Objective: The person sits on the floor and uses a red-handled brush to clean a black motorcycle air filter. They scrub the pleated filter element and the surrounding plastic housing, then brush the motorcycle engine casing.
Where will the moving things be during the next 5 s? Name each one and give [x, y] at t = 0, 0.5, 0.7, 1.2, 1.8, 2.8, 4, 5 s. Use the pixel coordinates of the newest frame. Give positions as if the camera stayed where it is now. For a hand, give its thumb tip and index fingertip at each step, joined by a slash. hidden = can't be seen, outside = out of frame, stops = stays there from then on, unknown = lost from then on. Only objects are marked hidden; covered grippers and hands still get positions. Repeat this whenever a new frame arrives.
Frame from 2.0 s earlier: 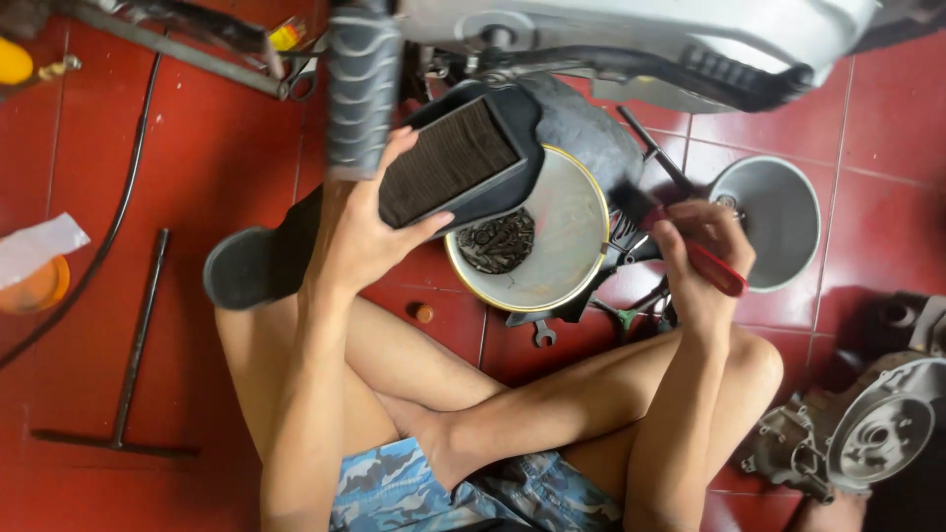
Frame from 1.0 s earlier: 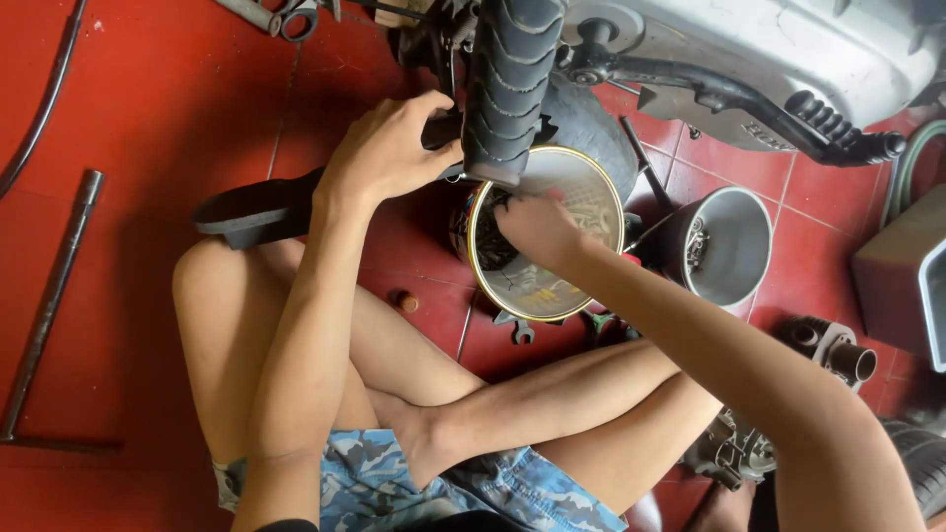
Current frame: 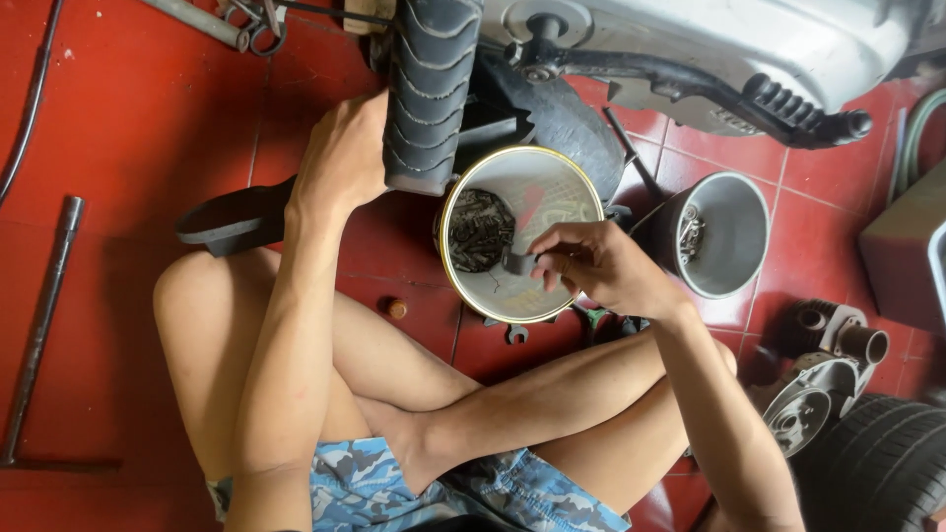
black pleated air filter: [370, 171] [403, 165] [394, 164] [391, 157] [400, 158] [443, 147] [445, 151] [327, 178]
left hand: [419, 139]/[406, 128] [424, 122]/[405, 100] [437, 123]/[418, 96] [441, 133]/[422, 102] [446, 134]/[428, 105] [421, 132]/[408, 107] [405, 124]/[407, 125] [425, 186]/[356, 113]
right hand: [542, 261]/[529, 262] [527, 229]/[533, 241] [509, 226]/[513, 240] [517, 211]/[514, 231] [504, 213]/[516, 237] [520, 217]/[529, 235] [567, 242]/[547, 234] [594, 256]/[587, 240]

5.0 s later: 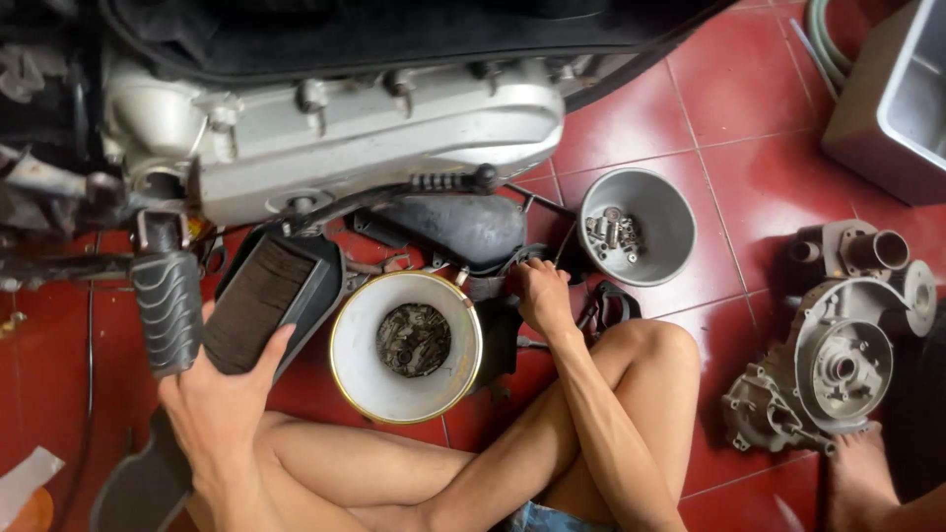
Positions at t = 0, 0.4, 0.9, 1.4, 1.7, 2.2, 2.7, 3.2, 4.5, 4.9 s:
black pleated air filter: [236, 347] [399, 364] [433, 353] [420, 351] [432, 342] stops
red-handled brush: hidden [509, 263] [520, 239] [572, 217] [619, 168] [626, 70] [627, 74] [650, 104] [665, 99] [659, 100]
left hand: [285, 327]/[210, 306] [462, 377]/[407, 336] [496, 396]/[446, 329] [439, 426]/[386, 379] [471, 276]/[445, 228] [464, 136]/[437, 71] [458, 127]/[431, 73] [462, 126]/[433, 74] [473, 128]/[440, 82] [469, 130]/[441, 86]
right hand: [532, 295]/[519, 284] [517, 271]/[516, 266] [518, 268]/[519, 238] [578, 248]/[587, 210] [628, 200]/[635, 186] [645, 82]/[639, 71] [646, 88]/[643, 79] [678, 107]/[674, 104] [713, 93]/[697, 89] [708, 94]/[694, 89]

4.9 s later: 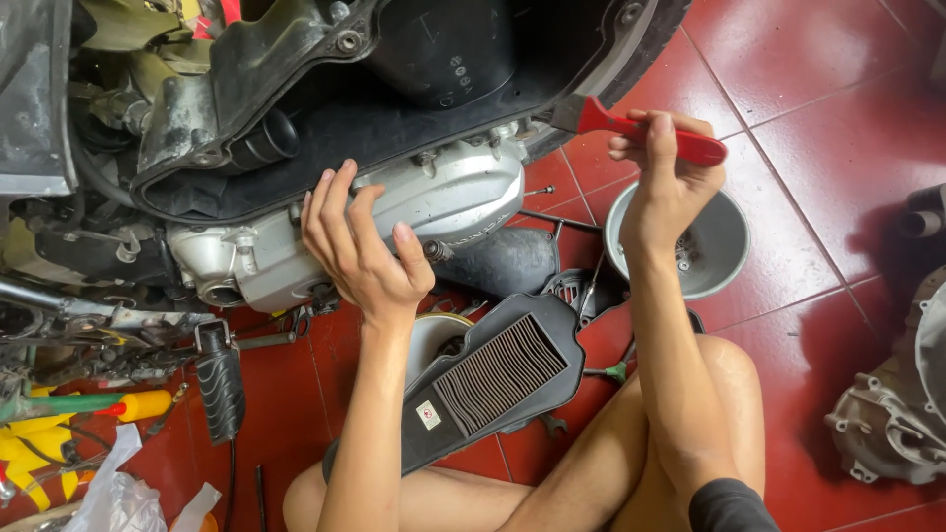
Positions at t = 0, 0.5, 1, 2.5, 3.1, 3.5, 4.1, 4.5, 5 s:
red-handled brush: [627, 129] [607, 137] [612, 133] [537, 182] [493, 217] [509, 182] [551, 209] [527, 221] [529, 206]
right hand: [662, 119]/[653, 115] [615, 137]/[617, 127] [625, 133]/[625, 128] [549, 195]/[537, 199] [506, 226]/[493, 234] [516, 188]/[499, 188] [544, 221]/[543, 212] [539, 230]/[520, 241] [528, 210]/[514, 213]

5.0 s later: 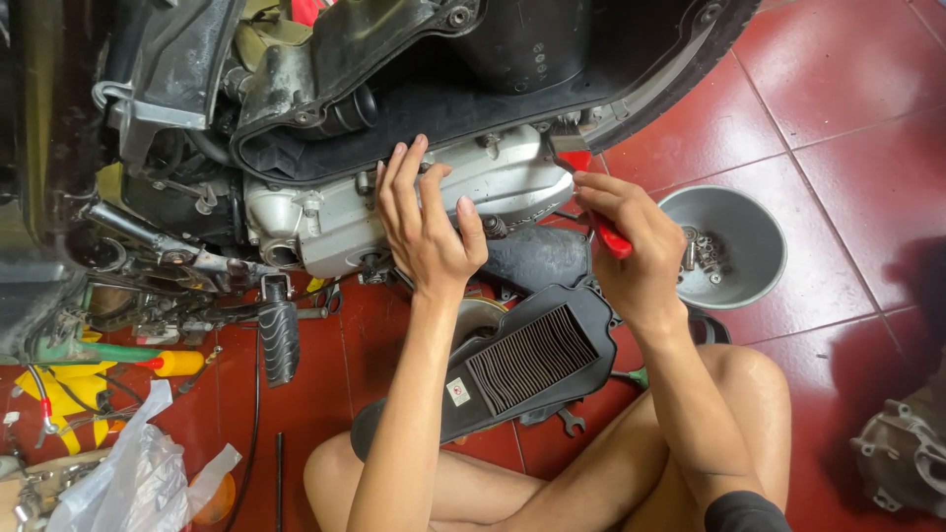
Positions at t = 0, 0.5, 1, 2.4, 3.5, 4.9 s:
red-handled brush: [588, 192] [575, 199] [622, 201] [662, 118] [693, 107] [678, 127]
right hand: [586, 197]/[574, 197] [583, 204]/[570, 206] [633, 207]/[628, 207] [687, 119]/[669, 115] [703, 108]/[683, 103] [698, 130]/[684, 117]

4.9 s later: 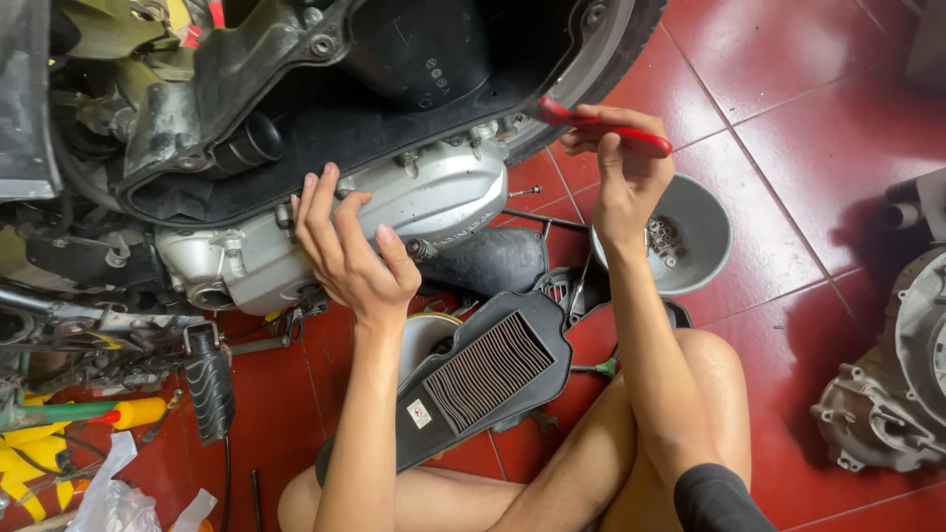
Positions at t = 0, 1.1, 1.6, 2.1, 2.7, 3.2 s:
red-handled brush: [594, 126] [586, 162] [601, 161] [583, 170] [576, 179] [573, 195]
right hand: [612, 127]/[599, 115] [614, 149]/[607, 159] [625, 147]/[617, 156] [609, 154]/[598, 164] [594, 175]/[582, 174] [587, 180]/[582, 192]

